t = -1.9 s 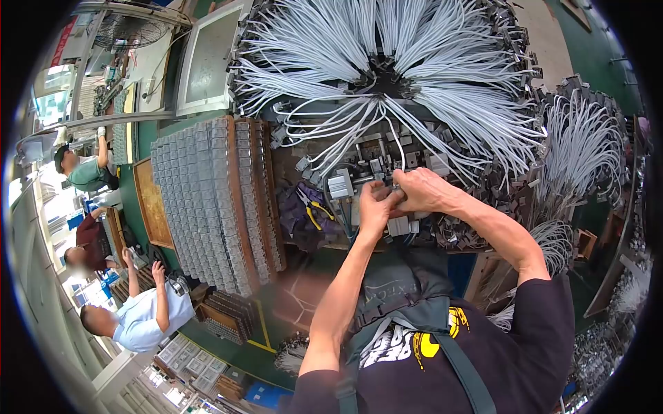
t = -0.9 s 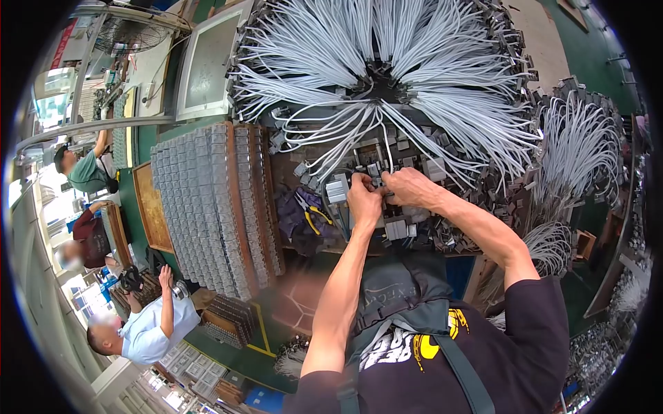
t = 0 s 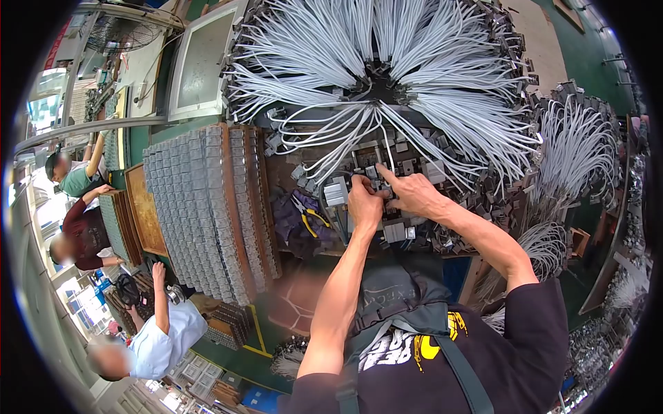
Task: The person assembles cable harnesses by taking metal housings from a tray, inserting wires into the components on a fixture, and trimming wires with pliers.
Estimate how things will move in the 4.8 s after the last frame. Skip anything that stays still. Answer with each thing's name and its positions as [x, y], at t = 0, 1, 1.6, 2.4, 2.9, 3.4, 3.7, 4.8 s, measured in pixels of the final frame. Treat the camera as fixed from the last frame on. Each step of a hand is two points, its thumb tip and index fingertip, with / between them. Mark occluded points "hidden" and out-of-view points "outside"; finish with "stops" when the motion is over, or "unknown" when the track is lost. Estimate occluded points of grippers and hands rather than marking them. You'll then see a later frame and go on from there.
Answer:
white cable with metal end bracket: [388, 148] [388, 151] [400, 150] [400, 150] [324, 135] hidden hidden hidden
small gray metal housing: [377, 187] [376, 188] [386, 199] [387, 197] [274, 144] hidden hidden hidden
white cable with metal end bracket: hidden hidden hidden hidden [432, 153] [416, 152] [392, 163] [405, 155]
left hand: [385, 192]/[368, 184] [383, 192]/[364, 184] [362, 189]/[370, 186] [388, 195]/[381, 189] [293, 160]/[287, 146] [205, 179]/[192, 171] [147, 203]/[138, 203] [212, 179]/[195, 153]
right hand: [394, 201]/[386, 169] [394, 203]/[385, 172] [397, 210]/[394, 191] [396, 211]/[388, 187] [458, 184]/[458, 182] [445, 183]/[449, 176] [409, 238]/[409, 220] [444, 227]/[432, 211]

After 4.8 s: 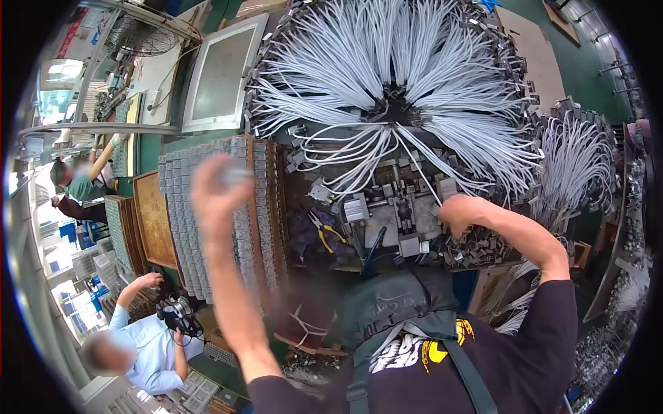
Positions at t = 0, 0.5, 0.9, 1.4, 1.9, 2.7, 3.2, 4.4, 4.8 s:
white cable with metal end bracket: [421, 173] [416, 173] [416, 176] [409, 175] [413, 174] [416, 173] [419, 172] [407, 156] [406, 163]
small gray metal housing: [236, 176] [403, 236] [400, 241] [401, 246] [403, 245] [408, 239] [408, 232] [395, 205] [398, 204]
left hand: [246, 186]/[229, 159] [412, 253]/[408, 227] [408, 257]/[403, 231] [411, 255]/[397, 229] [409, 252]/[400, 234] [412, 244]/[405, 232] [409, 228]/[402, 223] [402, 206]/[389, 202] [405, 206]/[392, 202]
right hand: [458, 239]/[446, 225] [421, 238]/[415, 225] [418, 242]/[411, 225] [412, 232]/[404, 222] [411, 226]/[412, 224] [413, 225]/[417, 220] [415, 246]/[424, 220] [409, 212]/[402, 180] [429, 210]/[433, 187]

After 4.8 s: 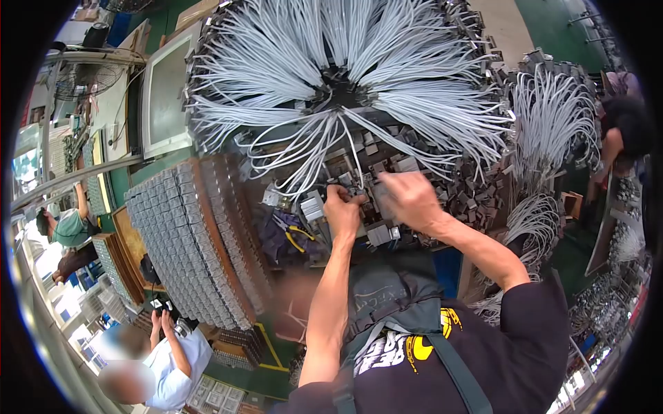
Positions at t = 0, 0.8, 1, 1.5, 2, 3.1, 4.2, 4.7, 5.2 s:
white cable with metal end bracket: hidden [392, 156] [401, 154] [379, 154] [370, 159] stops
small gray metal housing: hidden hidden hidden hidden hidden [174, 196] [353, 230] stops
left hand: [363, 197]/[348, 195] [351, 197]/[337, 189] [358, 204]/[344, 195] [327, 204]/[317, 193] [133, 228]/[126, 232] [182, 201]/[167, 181] [363, 250]/[359, 220] stops
right hand: [387, 199]/[386, 175] [418, 193]/[423, 190] [432, 165]/[437, 161] [418, 217]/[409, 196] [371, 241]/[369, 224] [407, 240]/[395, 226] [375, 237]/[365, 221] stops

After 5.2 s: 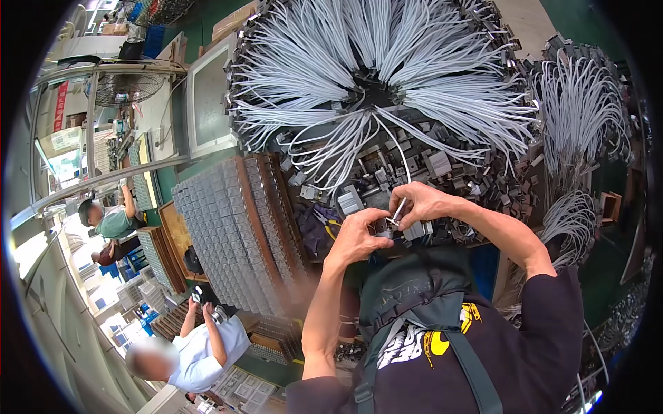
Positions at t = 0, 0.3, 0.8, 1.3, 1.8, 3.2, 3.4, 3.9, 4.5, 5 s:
small gray metal housing: [382, 226] [385, 230] [389, 223] [393, 220] [384, 198] hidden hidden hidden hidden hidden
white cable with metal end bracket: hidden hidden hidden hidden hidden hidden hidden hidden [433, 141] [408, 155]
left hand: [389, 243]/[386, 214] [396, 242]/[386, 214] [398, 232]/[387, 216] [398, 217]/[394, 212] [393, 194]/[379, 194] unknown
right hand: [402, 229]/[394, 213] [400, 230]/[387, 208] [396, 205]/[398, 205] [401, 221]/[407, 204] [400, 203]/[404, 184] [467, 158]/[472, 157] [469, 158]/[471, 159] [468, 147]/[465, 149] [480, 150]/[477, 146] [440, 192]/[441, 179]

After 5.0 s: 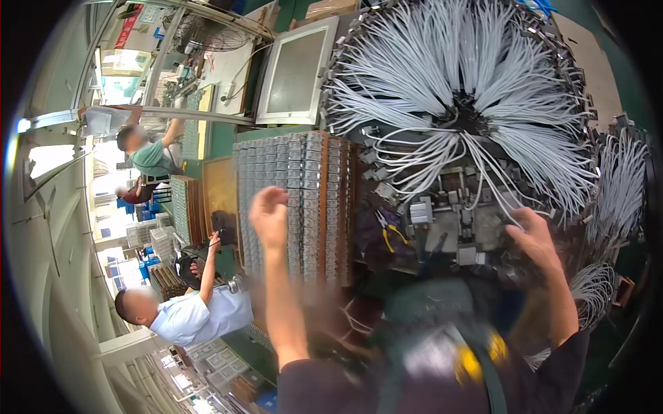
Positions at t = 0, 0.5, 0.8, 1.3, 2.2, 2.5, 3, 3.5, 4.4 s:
white cable with metal end bracket: [495, 184] [474, 176] [450, 183] [481, 196] [502, 189] [510, 182] [481, 179] [483, 183] [486, 181]
small gray metal housing: hidden hidden hidden [215, 174] [493, 218] [433, 196] [449, 238] [456, 249] [466, 242]
left hand: [281, 205]/[275, 187] [236, 175]/[225, 173] [240, 169]/[229, 167] [219, 172]/[212, 169] [497, 230]/[497, 206] [433, 204]/[432, 186] [453, 258]/[454, 229] [461, 265]/[462, 238] [466, 244]/[463, 236]
right hand: [514, 225]/[516, 214] [469, 236]/[475, 229] [450, 256]/[448, 236] [504, 258]/[505, 247] [540, 247]/[531, 227] [557, 221]/[537, 203] [464, 251]/[463, 234] [468, 254]/[465, 237] [475, 245]/[481, 232]

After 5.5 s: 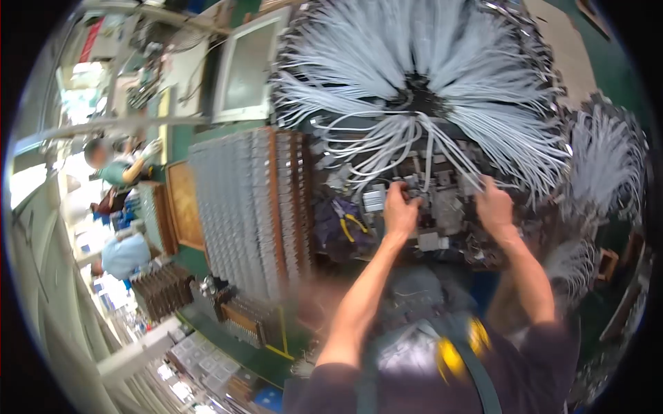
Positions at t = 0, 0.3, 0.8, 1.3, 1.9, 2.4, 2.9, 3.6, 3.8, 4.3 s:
white cable with metal end bracket: [461, 166] [450, 154] [427, 163] [446, 165] [447, 159] [432, 159] [426, 163] [425, 159] stops
small gray metal housing: hidden hidden hidden [189, 172] [450, 209] [417, 224] [410, 226] [413, 229] [417, 228] [418, 215]
left hand: [417, 198]/[403, 185] [300, 170]/[284, 157] [193, 167]/[185, 170] [190, 171]/[184, 170] [447, 221]/[451, 197] [420, 240]/[420, 212] [417, 240]/[416, 213] [420, 238]/[413, 221] [422, 231]/[417, 222] [426, 211]/[413, 205]
right hand: [477, 190]/[484, 177] [454, 203]/[456, 179] [436, 247]/[429, 219] [467, 228]/[463, 212] [482, 232]/[473, 216] [436, 232]/[431, 212] [429, 230]/[419, 211] [423, 212]/[427, 210] [425, 216]/[430, 210] [425, 233]/[437, 206]

